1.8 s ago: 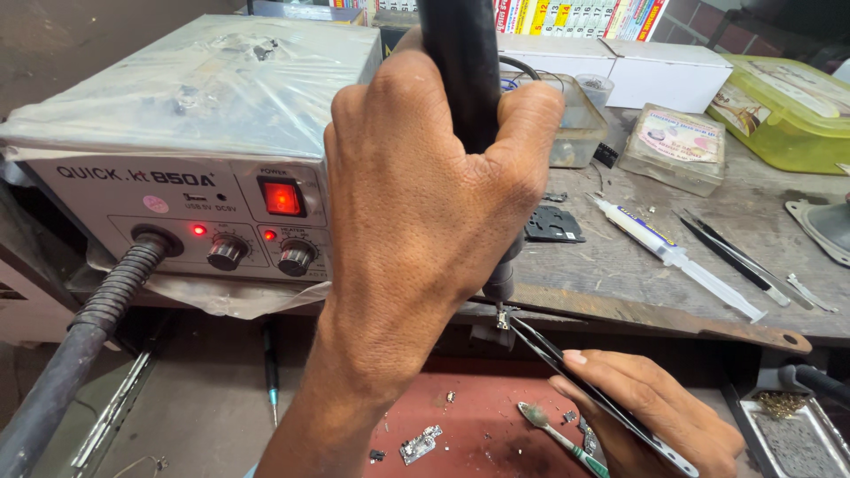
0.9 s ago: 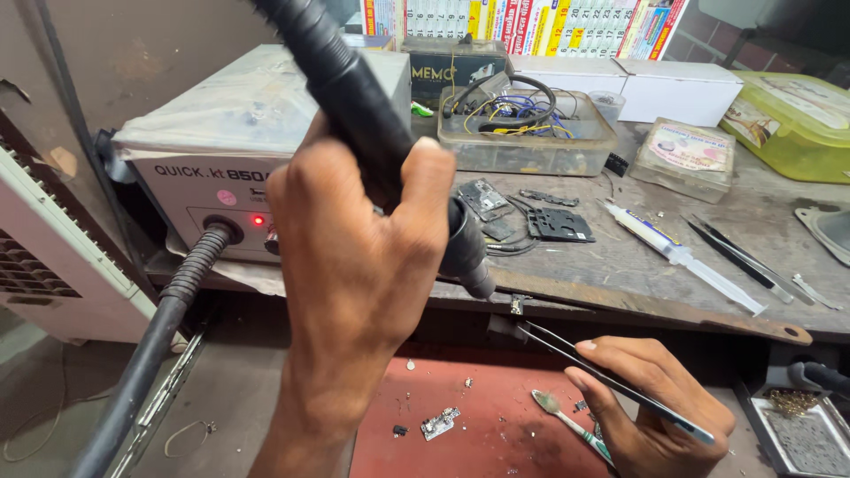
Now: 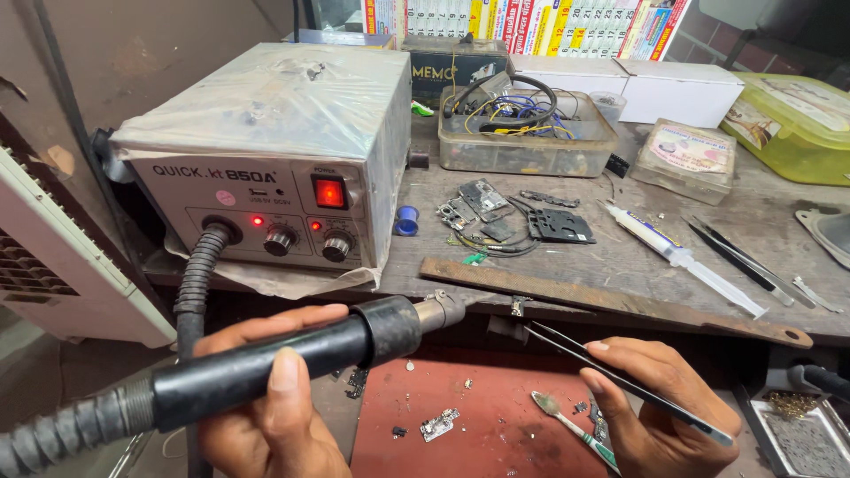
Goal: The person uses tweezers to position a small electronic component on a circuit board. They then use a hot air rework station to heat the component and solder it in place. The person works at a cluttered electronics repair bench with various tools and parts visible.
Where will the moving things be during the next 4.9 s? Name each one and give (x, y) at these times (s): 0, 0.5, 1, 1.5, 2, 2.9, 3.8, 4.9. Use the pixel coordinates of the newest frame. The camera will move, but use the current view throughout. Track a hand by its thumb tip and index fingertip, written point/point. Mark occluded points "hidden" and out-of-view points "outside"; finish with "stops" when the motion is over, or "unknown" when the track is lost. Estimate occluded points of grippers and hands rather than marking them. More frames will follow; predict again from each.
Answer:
black hot air gun handpiece: (303, 356) (275, 370) (277, 360) (307, 366) (291, 401) (289, 375) (277, 326) (216, 284)
black metal tweezers: (630, 385) (644, 383) (609, 351) (541, 340) (331, 375) (278, 377) (262, 330) (216, 368)
left hand: (289, 359)/(280, 327) (245, 378)/(235, 348) (242, 374)/(243, 341) (279, 381)/(283, 346) (311, 401)/(306, 353) (318, 451)/(291, 421) (261, 357)/(226, 341) (194, 352)/(135, 321)
right hand: (591, 365)/(608, 343) (635, 373)/(623, 339) (587, 332)/(581, 294) (496, 359)/(479, 330) (316, 428)/(300, 393) (262, 432)/(248, 396) (275, 388)/(244, 339) (215, 402)/(190, 377)

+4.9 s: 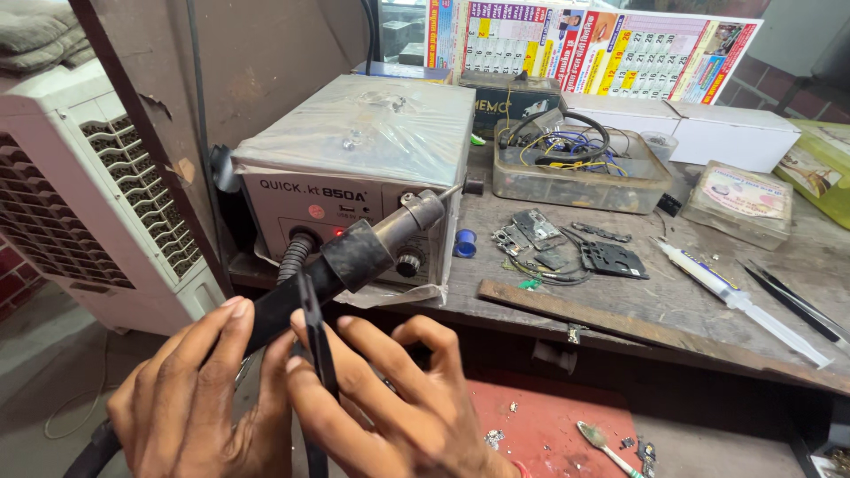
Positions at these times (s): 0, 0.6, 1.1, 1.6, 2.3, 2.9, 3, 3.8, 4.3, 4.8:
black hot air gun handpiece: (316, 284) (320, 278) (322, 283) (311, 285) (298, 289) (301, 292) (298, 292) (279, 286) (258, 291) (255, 290)
black metal tweezers: (321, 356) (476, 288) (464, 272) (463, 273) (461, 276) (467, 276) (466, 276) (469, 273) (467, 277) (425, 268)
left hand: (285, 343)/(246, 311) (301, 330)/(255, 299) (295, 334)/(246, 309) (286, 342)/(236, 316) (278, 346)/(223, 320) (280, 350)/(227, 323) (279, 349)/(225, 322) (263, 346)/(204, 321) (245, 349)/(183, 324) (244, 347)/(180, 324)
right hand: (317, 386)/(304, 361) (397, 298)/(451, 270) (391, 276)/(435, 260) (396, 276)/(437, 268) (396, 279)/(434, 268) (400, 277)/(440, 271) (400, 278)/(441, 271) (397, 281)/(440, 273) (388, 279)/(437, 273) (363, 279)/(396, 277)

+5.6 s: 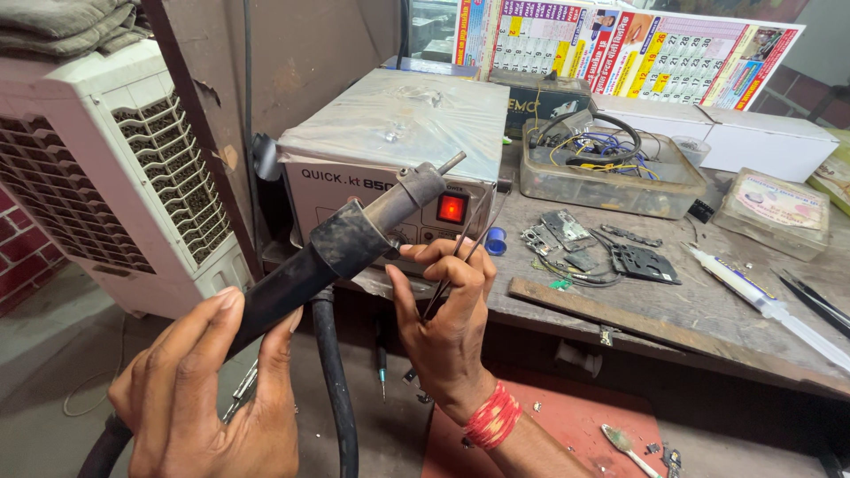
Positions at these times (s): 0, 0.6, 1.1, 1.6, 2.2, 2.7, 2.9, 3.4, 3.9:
black hot air gun handpiece: (305, 272) (301, 272) (255, 214) (243, 172) (251, 145) (258, 141) stops
black metal tweezers: (458, 262) (453, 251) (424, 224) (352, 134) (330, 118) (331, 117) stops
left hand: (288, 328)/(235, 300) (287, 324)/(228, 298) (249, 266)/(199, 260) (245, 215)/(199, 207) (255, 183)/(210, 176) (267, 177)/(231, 154) (269, 180)/(233, 156) (271, 188)/(241, 166) (273, 187)/(243, 162)
right hand: (394, 267)/(431, 267) (395, 259)/(426, 260) (369, 250)/(392, 226) (338, 212)/(328, 154) (306, 188)/(312, 133) (306, 188)/(312, 132) (307, 188)/(314, 131) (309, 194)/(318, 137) (313, 195)/(318, 136)

